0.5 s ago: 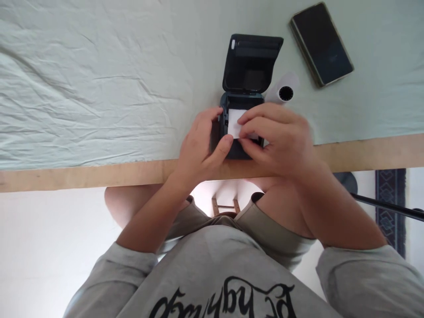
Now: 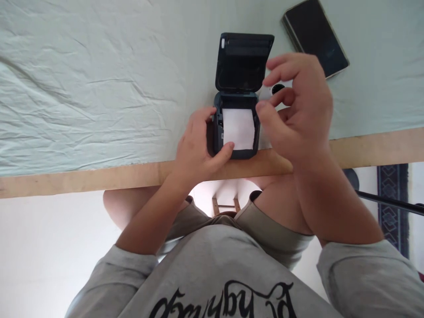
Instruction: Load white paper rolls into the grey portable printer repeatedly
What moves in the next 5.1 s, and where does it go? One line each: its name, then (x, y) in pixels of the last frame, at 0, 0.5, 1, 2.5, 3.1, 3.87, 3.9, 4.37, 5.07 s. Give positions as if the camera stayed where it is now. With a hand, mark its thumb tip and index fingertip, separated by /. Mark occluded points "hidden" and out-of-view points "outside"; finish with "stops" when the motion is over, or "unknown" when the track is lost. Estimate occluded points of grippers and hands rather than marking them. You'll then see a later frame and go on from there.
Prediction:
white paper roll with narrow core: (238, 124) (239, 127) (238, 136) (238, 136) (238, 136) (235, 120) (236, 120) (237, 121) (330, 84)
left hand: (231, 146)/(219, 111) (232, 150)/(217, 108) (237, 156)/(234, 117) (238, 165)/(216, 113) (229, 147)/(217, 113) stops

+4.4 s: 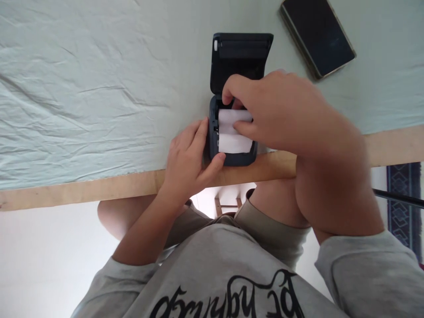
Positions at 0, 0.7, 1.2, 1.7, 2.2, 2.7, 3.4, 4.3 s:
white paper roll with narrow core: (234, 125) (335, 82) (309, 88) (319, 88) stops
white paper roll with wide black core: (273, 95) (273, 95) (273, 95) (273, 95) (270, 105) (271, 110) (271, 116) (269, 117)
right hand: (240, 121)/(228, 105) (304, 90)/(326, 80) (292, 101)/(306, 77) (283, 106)/(282, 92) (264, 120)/(256, 101) (266, 129)/(258, 100) (265, 131)/(259, 97) (268, 135)/(256, 102)

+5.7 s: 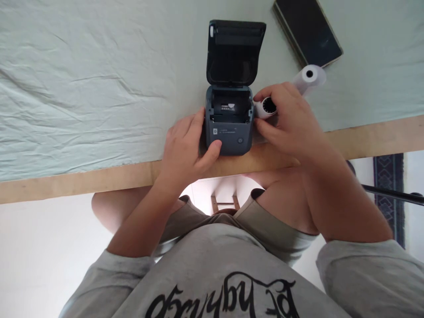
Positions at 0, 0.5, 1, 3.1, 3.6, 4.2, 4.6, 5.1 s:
white paper roll with wide black core: (266, 108) (275, 89) (267, 83) (231, 121) (232, 134) stops
left hand: (218, 141)/(209, 110) (219, 143)/(210, 109) (221, 143)/(208, 110) (221, 138)/(210, 113) (222, 136)/(209, 112) (223, 133)/(208, 112) (225, 139)/(207, 102) (232, 147)/(222, 108)
right hand: (255, 120)/(251, 104) (261, 107)/(272, 66) (252, 95)/(252, 55) (246, 96)/(253, 63) (227, 103)/(239, 91) (226, 114)/(235, 95) (226, 112)/(232, 94) (231, 103)/(228, 91)

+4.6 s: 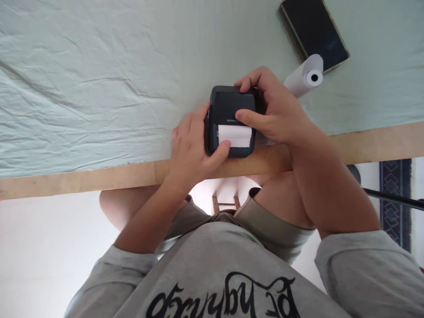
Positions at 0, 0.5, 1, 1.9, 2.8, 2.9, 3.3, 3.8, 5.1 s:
white paper roll with wide black core: (235, 135) (235, 135) (235, 135) (235, 135) (235, 135) (235, 135) (234, 117) (233, 117) (334, 85)
left hand: (229, 141)/(211, 104) (236, 149)/(227, 110) (239, 155)/(214, 104) (238, 165)/(215, 110) (230, 146)/(214, 110) (229, 146)/(213, 110) (230, 146)/(213, 110) (213, 143)/(214, 110) (221, 142)/(214, 109)
right hand: (230, 115)/(236, 97) (236, 106)/(232, 94) (235, 105)/(233, 94) (240, 104)/(242, 72) (249, 78)/(259, 81) (256, 72)/(262, 80) (239, 109)/(235, 105) (246, 115)/(231, 101) (314, 101)/(330, 71)

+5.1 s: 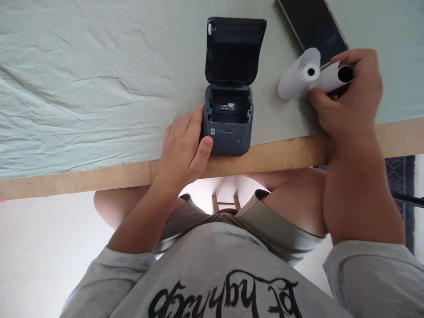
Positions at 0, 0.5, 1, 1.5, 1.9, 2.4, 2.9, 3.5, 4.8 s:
white paper roll with narrow core: (299, 77) (299, 77) (295, 79) (270, 103) (271, 107) (266, 107) (269, 106) (274, 97) (275, 89)
right hand: (312, 97)/(327, 65) (317, 93)/(327, 60) (285, 97)/(304, 59) (264, 121)/(264, 93) (261, 120)/(260, 107) (260, 122)/(254, 109) (258, 117)/(256, 103) (264, 113)/(270, 86) (259, 104)/(263, 71)

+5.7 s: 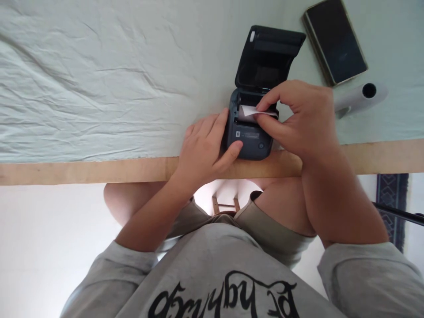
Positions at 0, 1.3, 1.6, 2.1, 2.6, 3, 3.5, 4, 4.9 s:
white paper roll with narrow core: (254, 113) (254, 137) (255, 135) (255, 135) (255, 135) (255, 135) (255, 135) (255, 135) (253, 120)
left hand: (244, 142)/(231, 111) (243, 142)/(228, 112) (249, 150)/(239, 110) (248, 152)/(244, 115) (248, 153)/(242, 112) (249, 158)/(233, 111) (249, 159)/(234, 109) (248, 155)/(233, 109) (249, 153)/(229, 111)
right hand: (257, 114)/(260, 118) (314, 75)/(314, 47) (257, 111)/(261, 81) (253, 121)/(251, 89) (251, 120)/(252, 88) (267, 134)/(272, 89) (260, 165)/(269, 82) (267, 135)/(272, 87) (258, 117)/(248, 106)

